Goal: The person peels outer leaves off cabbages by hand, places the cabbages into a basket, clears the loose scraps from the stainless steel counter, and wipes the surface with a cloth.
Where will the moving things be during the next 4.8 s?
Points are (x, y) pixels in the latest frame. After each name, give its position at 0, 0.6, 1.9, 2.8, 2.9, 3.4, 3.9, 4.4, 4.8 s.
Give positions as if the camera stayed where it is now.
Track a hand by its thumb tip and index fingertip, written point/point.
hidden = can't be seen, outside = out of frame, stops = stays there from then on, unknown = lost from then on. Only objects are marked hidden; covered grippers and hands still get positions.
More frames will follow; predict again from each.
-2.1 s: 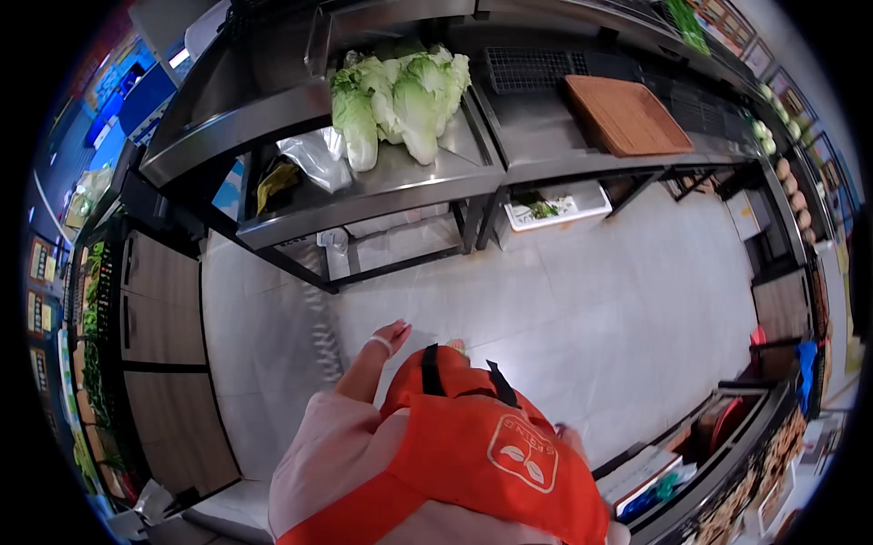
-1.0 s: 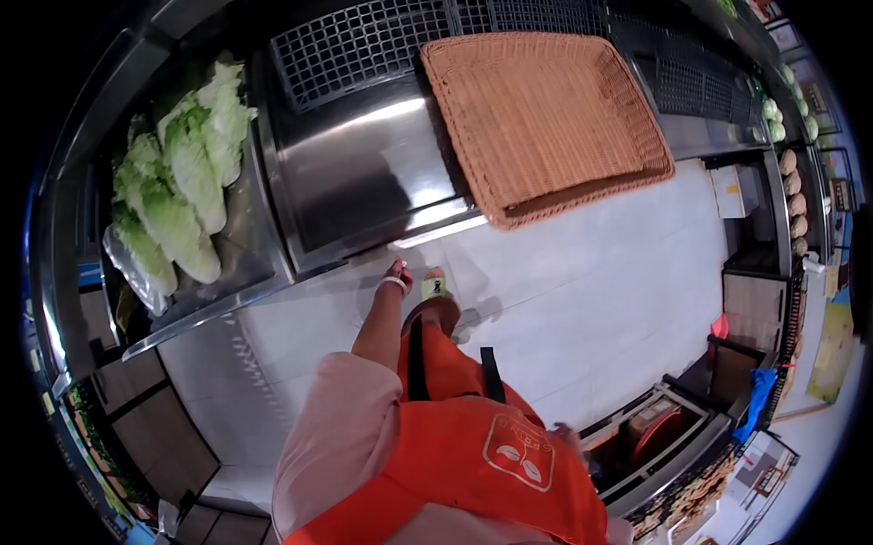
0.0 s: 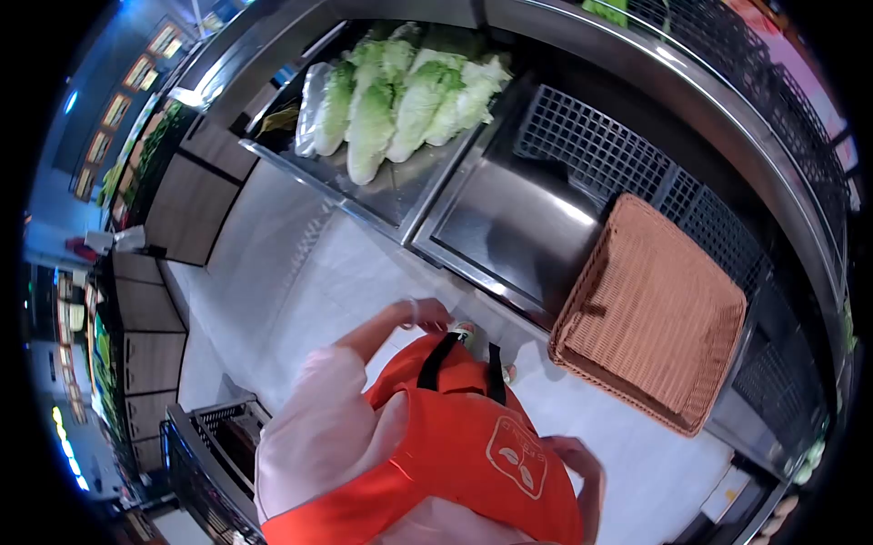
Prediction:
brown wicker basket: (652, 313) (652, 313) (652, 313) (612, 243) (604, 231) (589, 240) stops
napa cabbage: (368, 128) (381, 110) (672, 291) (567, 187) (559, 176) (523, 172) stops
napa cabbage: (420, 110) (420, 110) (420, 110) (420, 110) (420, 110) (420, 110) (418, 98) (378, 137) (499, 183)
left hand: (452, 319)/(448, 323) (376, 153)/(344, 125) (640, 283)/(644, 249) (517, 217)/(519, 200) (509, 203)/(510, 186) (458, 158)/(444, 140) (416, 134)/(390, 101) (353, 163)/(379, 150) (465, 234)/(471, 178)
right hand: (550, 445)/(539, 442) (380, 246)/(383, 236) (693, 296)/(678, 280) (550, 195)/(577, 179) (537, 184)/(568, 169) (525, 188)/(560, 182) (495, 210)/(520, 200) (409, 166)/(432, 151) (504, 204)/(508, 191)

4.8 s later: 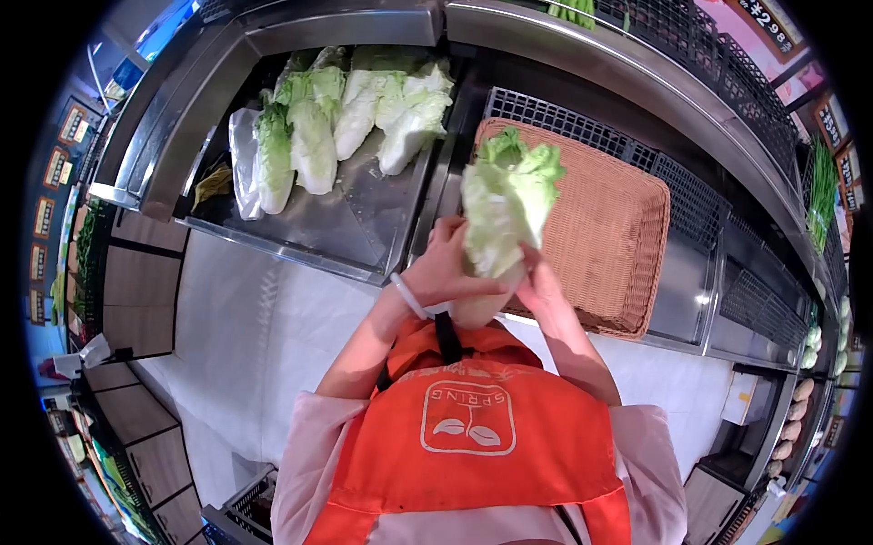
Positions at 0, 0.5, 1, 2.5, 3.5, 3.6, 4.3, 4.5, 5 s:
napa cabbage: (502, 221) (566, 191) (548, 200) hidden (548, 196) stops
napa cabbage: (274, 159) (274, 159) (273, 147) (544, 230) (594, 203) stops
napa cabbage: (314, 142) (314, 142) (314, 142) (314, 142) (307, 127) (310, 117) (296, 205) (325, 215) (507, 247)
left hand: (496, 288)/(477, 224) (457, 275)/(447, 250) (288, 186)/(249, 167) (520, 303)/(494, 231) (326, 161)/(281, 154) (328, 152)/(286, 142) (266, 225)/(292, 200) (292, 238)/(323, 212) (513, 275)/(508, 234)
right hand: (518, 243)/(508, 224) (565, 193)/(564, 187) (566, 200)/(593, 196) (557, 274)/(548, 251) (596, 240)/(610, 214) (598, 241)/(621, 216) (435, 224)/(434, 196) (413, 236)/(411, 217) (527, 257)/(510, 237)

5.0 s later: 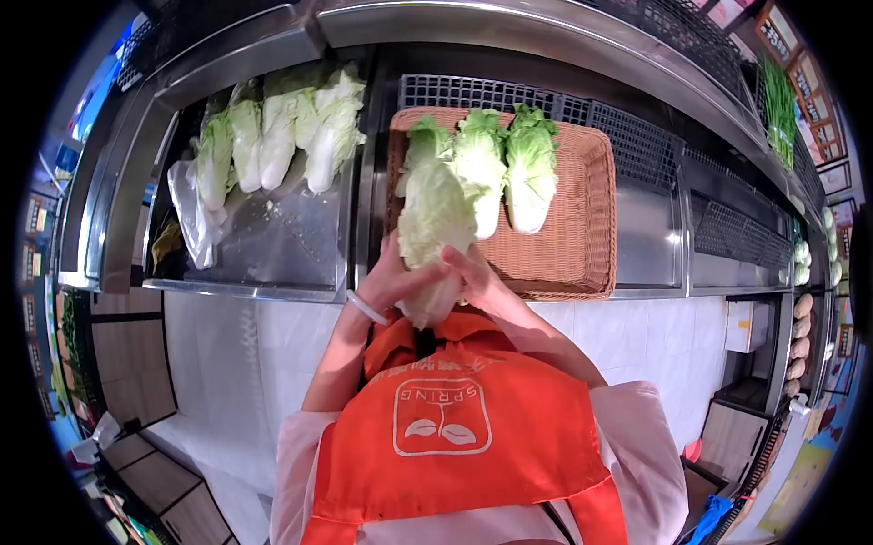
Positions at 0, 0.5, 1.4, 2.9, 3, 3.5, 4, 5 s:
napa cabbage: (435, 238) (594, 172) (559, 159) (569, 161) stops
napa cabbage: (333, 143) (333, 143) (327, 126) (554, 220) (593, 221) (591, 238) stops
napa cabbage: (278, 139) (278, 139) (278, 139) (278, 139) (278, 139) (278, 139) (285, 126) (453, 238)
left hand: (441, 268)/(431, 226) (462, 237)/(443, 215) (330, 155)/(303, 139) (401, 259)/(394, 237) (405, 278)/(395, 253) (366, 245)/(358, 231) (292, 157)/(258, 137) (445, 256)/(438, 214)
right hand: (447, 247)/(434, 229) (591, 169)/(597, 157) (527, 199)/(535, 179) (555, 220)/(557, 204) (580, 222)/(594, 210) (576, 238)/(598, 222) (578, 238)/(603, 222) (441, 271)/(473, 222)

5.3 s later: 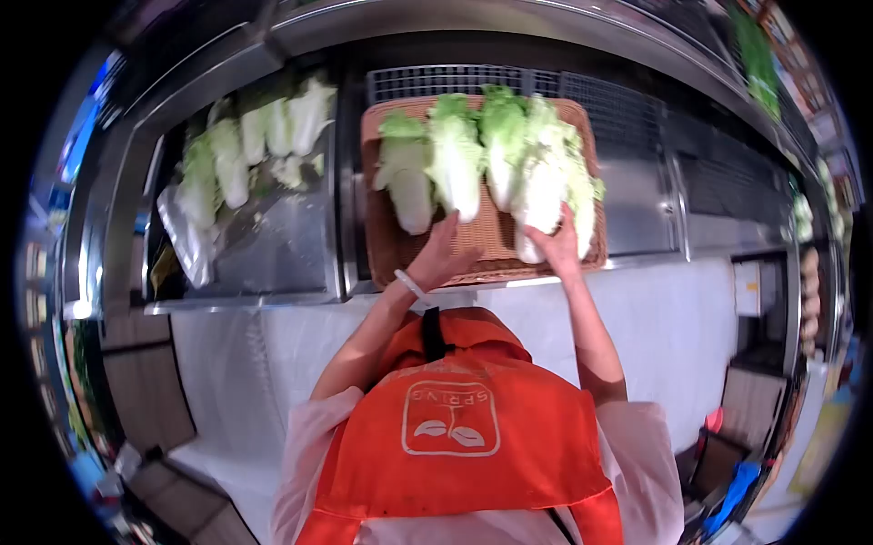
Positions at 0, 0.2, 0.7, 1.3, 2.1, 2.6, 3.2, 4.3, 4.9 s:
napa cabbage: (310, 116) (310, 116) (308, 117) (322, 121) (466, 189) (496, 178) (497, 211) stops
napa cabbage: (278, 125) (278, 125) (278, 125) (278, 125) (278, 125) (278, 125) (278, 115) (359, 196) (385, 201)
small wilted leaf piece: hidden hidden hidden hidden hidden hidden hidden (375, 196) (339, 197)
left hand: (480, 254)/(461, 214) (453, 268)/(438, 238) (301, 149)/(282, 149) (301, 139)/(299, 143) (326, 251)/(338, 242) (288, 193)/(289, 187) (290, 125)/(274, 131) (350, 217)/(333, 181) (292, 190)/(300, 180)
right hand: (523, 230)/(560, 201) (526, 230)/(556, 203) (459, 242)/(469, 214) (317, 209)/(328, 192) (418, 205)/(462, 182) (464, 223)/(511, 186) (401, 239)/(419, 212) (367, 194)/(386, 175) (378, 194)/(398, 184)

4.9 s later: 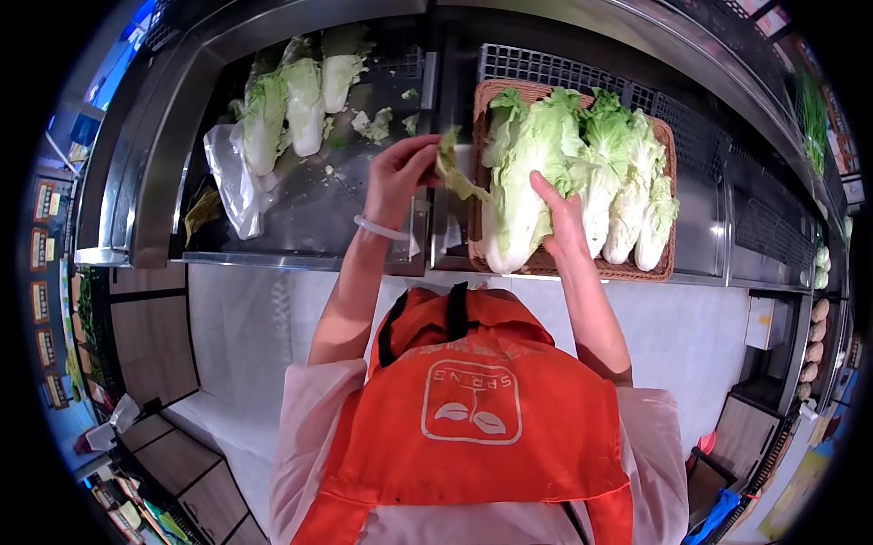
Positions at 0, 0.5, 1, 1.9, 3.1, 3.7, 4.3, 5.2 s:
napa cabbage: (532, 184) (424, 216) (414, 185) (552, 185) (549, 195) stops
napa cabbage: (304, 106) (304, 106) (304, 106) (304, 106) (300, 92) (389, 155) (654, 154) (587, 104)
small wilted leaf piece: (456, 166) (335, 129) (321, 173) stops
left hand: (437, 148)/(444, 139) (304, 126)/(312, 122) (383, 220)/(375, 202) (525, 187)/(521, 171) (324, 123)/(284, 123) (386, 200)/(399, 192) (412, 171)/(413, 168) (390, 215)/(388, 202)
right hand: (532, 176)/(536, 169) (433, 185)/(415, 193) (415, 165)/(417, 163) (527, 197)/(562, 185) (427, 182)/(436, 165) (380, 163)/(389, 158) (690, 148)/(645, 124) (566, 104)/(603, 94)

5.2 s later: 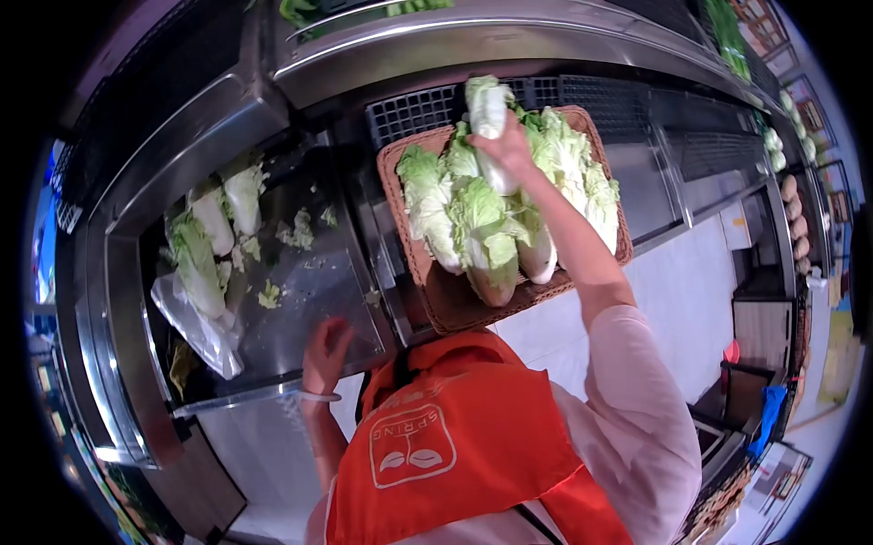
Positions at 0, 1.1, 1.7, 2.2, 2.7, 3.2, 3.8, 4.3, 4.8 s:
napa cabbage: (244, 196) (241, 188) (273, 278) (320, 261) (231, 315) (255, 279) (363, 251) (582, 122) (546, 143)
pale outer cabbage leaves: hidden hidden hidden hidden (373, 256) (228, 308) (268, 305) (299, 302) (296, 307)
left hand: (347, 335)/(340, 321) (261, 204)/(237, 206) (280, 326)/(315, 292) (335, 302)/(319, 277) (245, 320)/(247, 307) (283, 334)/(243, 307) (280, 303)/(288, 293) (294, 302)/(284, 295) (335, 321)/(285, 303)
right hand: (470, 143)/(504, 113) (320, 296)/(309, 276) (308, 269)/(310, 278) (355, 275)/(352, 263) (376, 257)/(379, 253) (276, 295)/(278, 275) (358, 267)/(370, 237) (568, 138)/(595, 123) (541, 156)/(560, 128)

